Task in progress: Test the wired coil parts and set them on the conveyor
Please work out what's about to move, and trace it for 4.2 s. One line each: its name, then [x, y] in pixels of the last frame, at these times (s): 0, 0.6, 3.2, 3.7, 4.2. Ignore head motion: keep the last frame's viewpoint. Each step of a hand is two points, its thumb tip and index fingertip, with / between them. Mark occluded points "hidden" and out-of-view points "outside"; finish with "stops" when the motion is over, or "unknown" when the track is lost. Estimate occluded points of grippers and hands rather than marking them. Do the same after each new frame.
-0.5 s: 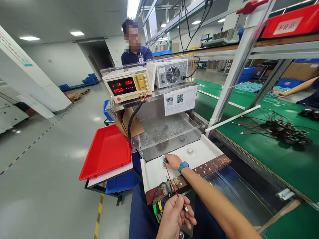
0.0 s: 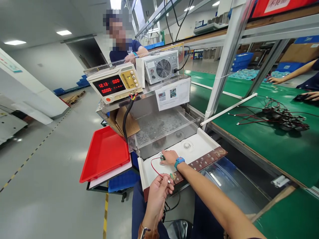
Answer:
left hand: [169, 176]/[169, 177] [169, 167]/[171, 170] unknown
right hand: [160, 162]/[163, 155] [162, 161]/[163, 155] [300, 136]/[315, 130] unknown

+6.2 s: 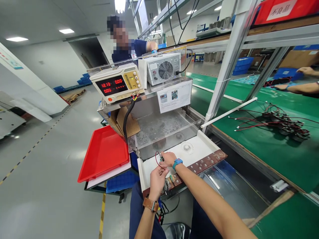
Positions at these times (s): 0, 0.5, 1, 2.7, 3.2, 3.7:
round coil part with red and black wires: [162, 159] [162, 158] [162, 158] [296, 133] hidden hidden
right hand: [161, 162]/[162, 156] [161, 162]/[162, 156] [161, 162]/[162, 156] [281, 135]/[295, 131] [203, 150]/[199, 144] [165, 175]/[160, 166]

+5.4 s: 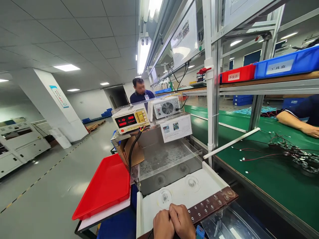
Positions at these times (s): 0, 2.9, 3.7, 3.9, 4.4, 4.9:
left hand: [171, 210]/[172, 220] [183, 206]/[179, 197] outside outside [157, 209]/[165, 217] [167, 206]/[169, 208]
right hand: [169, 207]/[172, 221] outside [158, 198]/[164, 191] [158, 198]/[166, 191] [161, 199]/[165, 192] [163, 199]/[166, 192]

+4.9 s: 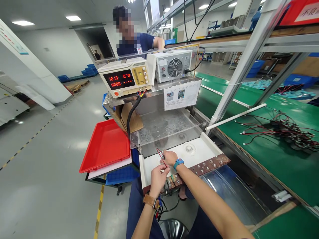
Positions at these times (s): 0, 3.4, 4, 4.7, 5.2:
round coil part with red and black wires: hidden outside [166, 156] stops
right hand: [162, 160]/[164, 155] outside [163, 160]/[167, 155] [162, 161]/[164, 156] [163, 161]/[164, 155]

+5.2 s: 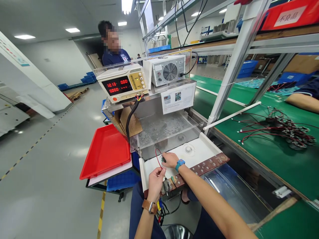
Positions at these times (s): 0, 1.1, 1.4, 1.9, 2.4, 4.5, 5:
round coil part with red and black wires: [163, 159] [164, 159] [164, 159] [164, 159] [163, 160] [302, 130] hidden
left hand: [166, 167]/[166, 170] [170, 169]/[169, 169] [172, 171]/[172, 170] stops
right hand: [163, 163]/[164, 157] [163, 162]/[164, 157] [163, 162]/[164, 158] [163, 162]/[164, 157] [163, 162]/[163, 157] [287, 129]/[307, 128] outside

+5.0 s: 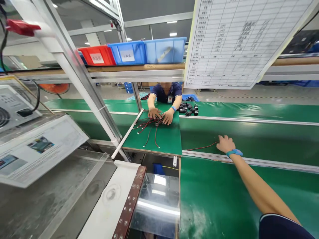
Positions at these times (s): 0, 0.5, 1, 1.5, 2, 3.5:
round coil part with red and black wires: [220, 140] [187, 137] outside outside outside outside
right hand: [219, 142]/[217, 137] [191, 140]/[185, 134] outside outside outside outside

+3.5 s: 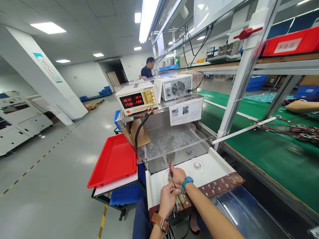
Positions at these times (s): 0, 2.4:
left hand: [181, 189]/[179, 188] [175, 185]/[176, 184]

